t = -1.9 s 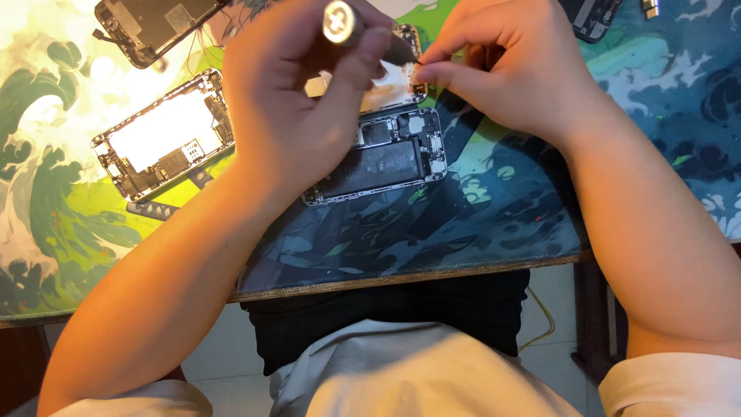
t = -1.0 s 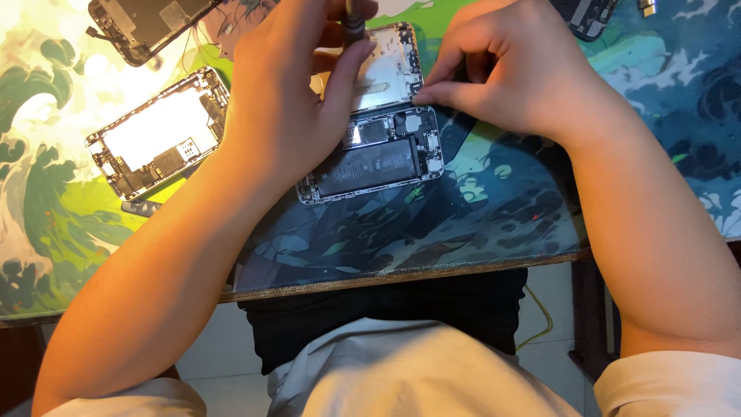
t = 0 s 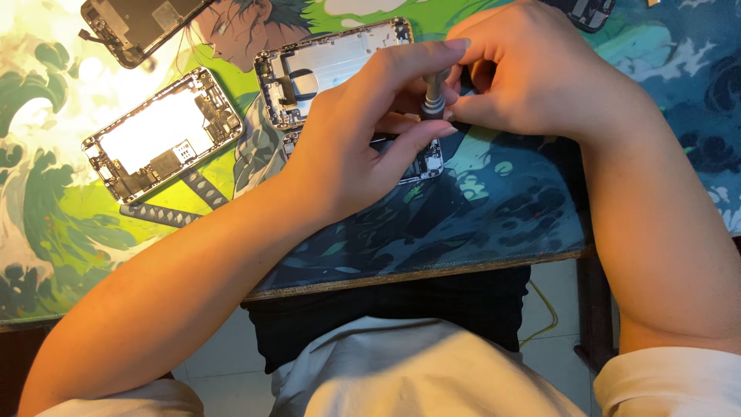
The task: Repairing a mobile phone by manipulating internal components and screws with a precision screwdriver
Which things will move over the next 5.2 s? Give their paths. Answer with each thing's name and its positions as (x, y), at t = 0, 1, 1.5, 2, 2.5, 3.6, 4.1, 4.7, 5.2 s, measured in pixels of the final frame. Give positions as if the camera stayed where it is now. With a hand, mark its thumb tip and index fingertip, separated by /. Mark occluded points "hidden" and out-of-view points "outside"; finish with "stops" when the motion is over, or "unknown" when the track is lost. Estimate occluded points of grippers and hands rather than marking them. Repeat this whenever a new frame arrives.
silver precision screwdriver: (433, 97) (435, 106) (441, 118) (442, 126) (443, 134) (434, 98) (387, 39) (347, 11) (416, 102)
left hand: (447, 123)/(450, 53) (441, 125)/(454, 65) (442, 134)/(463, 93) (396, 151)/(491, 115) (439, 139)/(477, 103) (440, 128)/(448, 56) (408, 77)/outside (361, 31)/outside (425, 127)/(425, 57)
right hand: (454, 104)/(461, 99) (448, 105)/(463, 104) (473, 106)/(484, 104) (441, 107)/(453, 110) (464, 99)/(459, 112) (446, 102)/(449, 95) (420, 107)/(429, 97) (434, 55)/(435, 45) unknown

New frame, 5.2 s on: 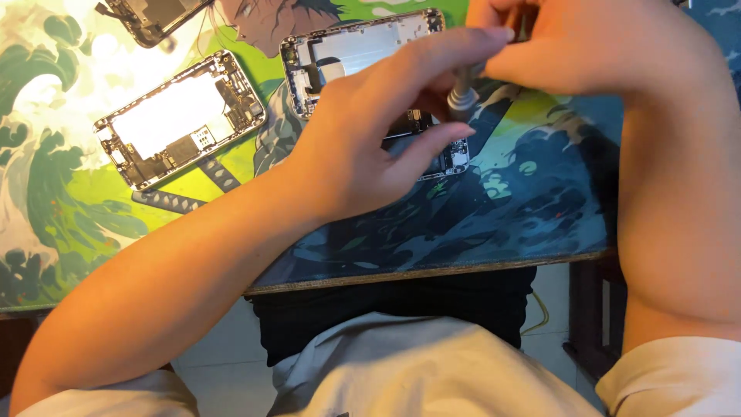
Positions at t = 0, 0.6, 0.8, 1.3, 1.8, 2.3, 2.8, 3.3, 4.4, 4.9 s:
silver precision screwdriver: (462, 95) (472, 104) (473, 111) (478, 127) (482, 144) (430, 37) (440, 54) (471, 100) (414, 17) (410, 18)
left hand: (464, 122)/(483, 49) (470, 135)/(498, 64) (440, 143)/(526, 130) (438, 142)/(528, 123) (475, 150)/(525, 119) (449, 83)/outside (452, 96)/(431, 18) (473, 136)/(495, 54) (438, 64)/outside (433, 60)/outside

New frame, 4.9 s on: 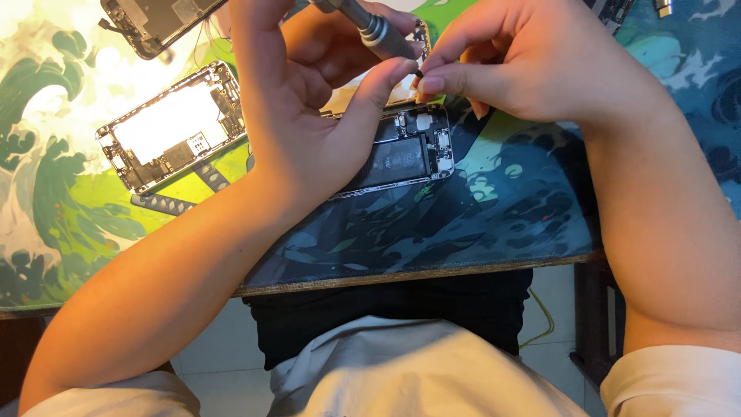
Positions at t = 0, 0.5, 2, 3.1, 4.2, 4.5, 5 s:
silver precision screwdriver: (373, 30) (434, 99) hidden (438, 117) (455, 134) stops
left hand: (402, 69)/outside (446, 128)/(442, 54) (421, 171)/(502, 165) (446, 141)/(449, 84) (452, 162)/(481, 105) stops
right hand: (428, 87)/(425, 73) (459, 87)/(459, 85) (469, 113)/(467, 116) (452, 117)/(460, 114) (467, 104)/(477, 114) stops

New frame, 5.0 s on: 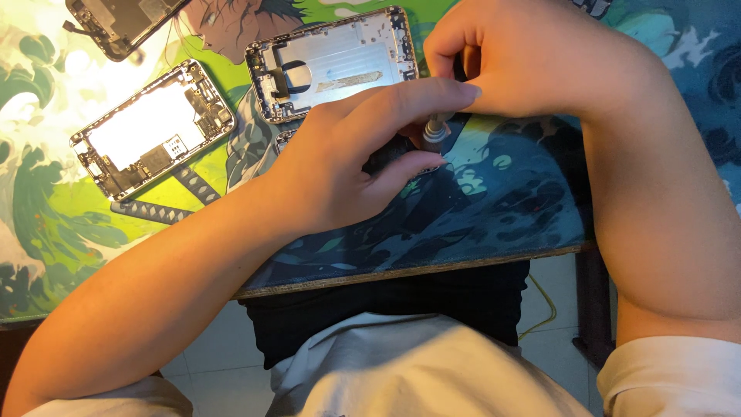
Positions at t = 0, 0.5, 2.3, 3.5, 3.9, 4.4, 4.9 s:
silver precision screwdriver: (434, 129) (435, 124) hidden hidden hidden hidden outside
left hand: (439, 154)/(460, 98) (438, 154)/(460, 95) outside outside outside unknown
right hand: (454, 90)/(465, 102) (444, 95)/(468, 106) (378, 53)/(392, 43) (335, 62)/(356, 41) (332, 65)/(351, 40) (346, 41)/(358, 29) (413, 185)/(393, 81)

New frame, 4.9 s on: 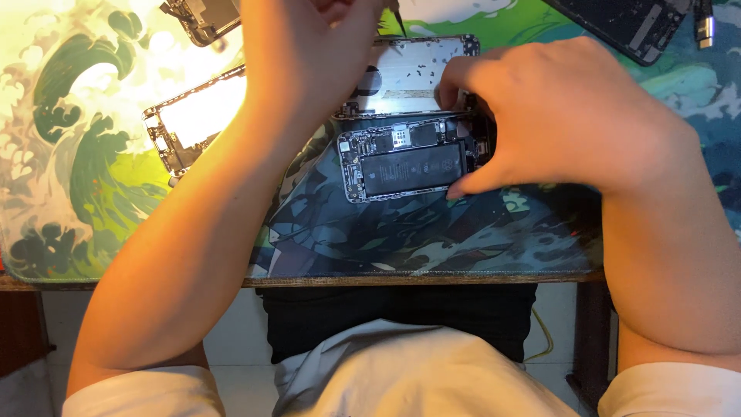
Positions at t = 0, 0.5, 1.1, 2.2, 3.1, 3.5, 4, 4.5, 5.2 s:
silver precision screwdriver: (393, 6) (400, 27) (417, 18) (418, 27) (415, 27) (419, 24) (423, 13) (427, 13) (444, 22)
left hand: outside (405, 14)/(384, 39) (420, 24)/(405, 38) (422, 16)/(401, 17) (417, 13)/(405, 14) (424, 15)/(403, 2) (430, 29)/(407, 3) (435, 37)/(424, 4) (457, 55)/(430, 16)
right hand: (459, 197)/(454, 97) (451, 174)/(469, 100) (451, 79)/(456, 62) (427, 83)/(439, 70) (441, 76)/(445, 59) (430, 73)/(438, 67) (423, 85)/(443, 84) (425, 84)/(460, 78) (502, 59)/(521, 67)

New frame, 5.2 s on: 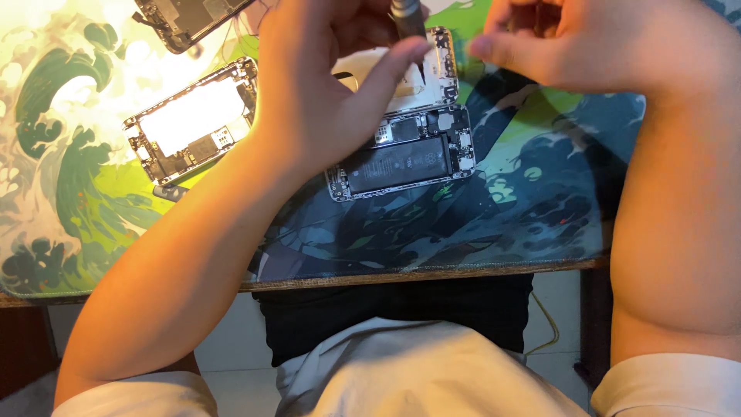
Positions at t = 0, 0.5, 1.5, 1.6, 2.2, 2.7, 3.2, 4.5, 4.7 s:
silver precision screwdriver: (406, 14) (476, 74) hidden hidden hidden (498, 105) (389, 15) stops
left hand: (424, 47)/(391, 9) (476, 107)/(492, 30) (532, 123)/(532, 112) (516, 111)/(533, 114) (531, 140)/(530, 131) (497, 116)/(541, 63) (376, 5)/outside (395, 18)/(375, 19) (397, 21)/(384, 8)
right hand: (478, 49)/(498, 56) (481, 102)/(494, 105) (501, 110)/(489, 91) (513, 110)/(501, 94) (507, 104)/(503, 93) (498, 94)/(503, 89) (449, 83)/(475, 64) (446, 70)/(470, 54) (445, 73)/(460, 51)

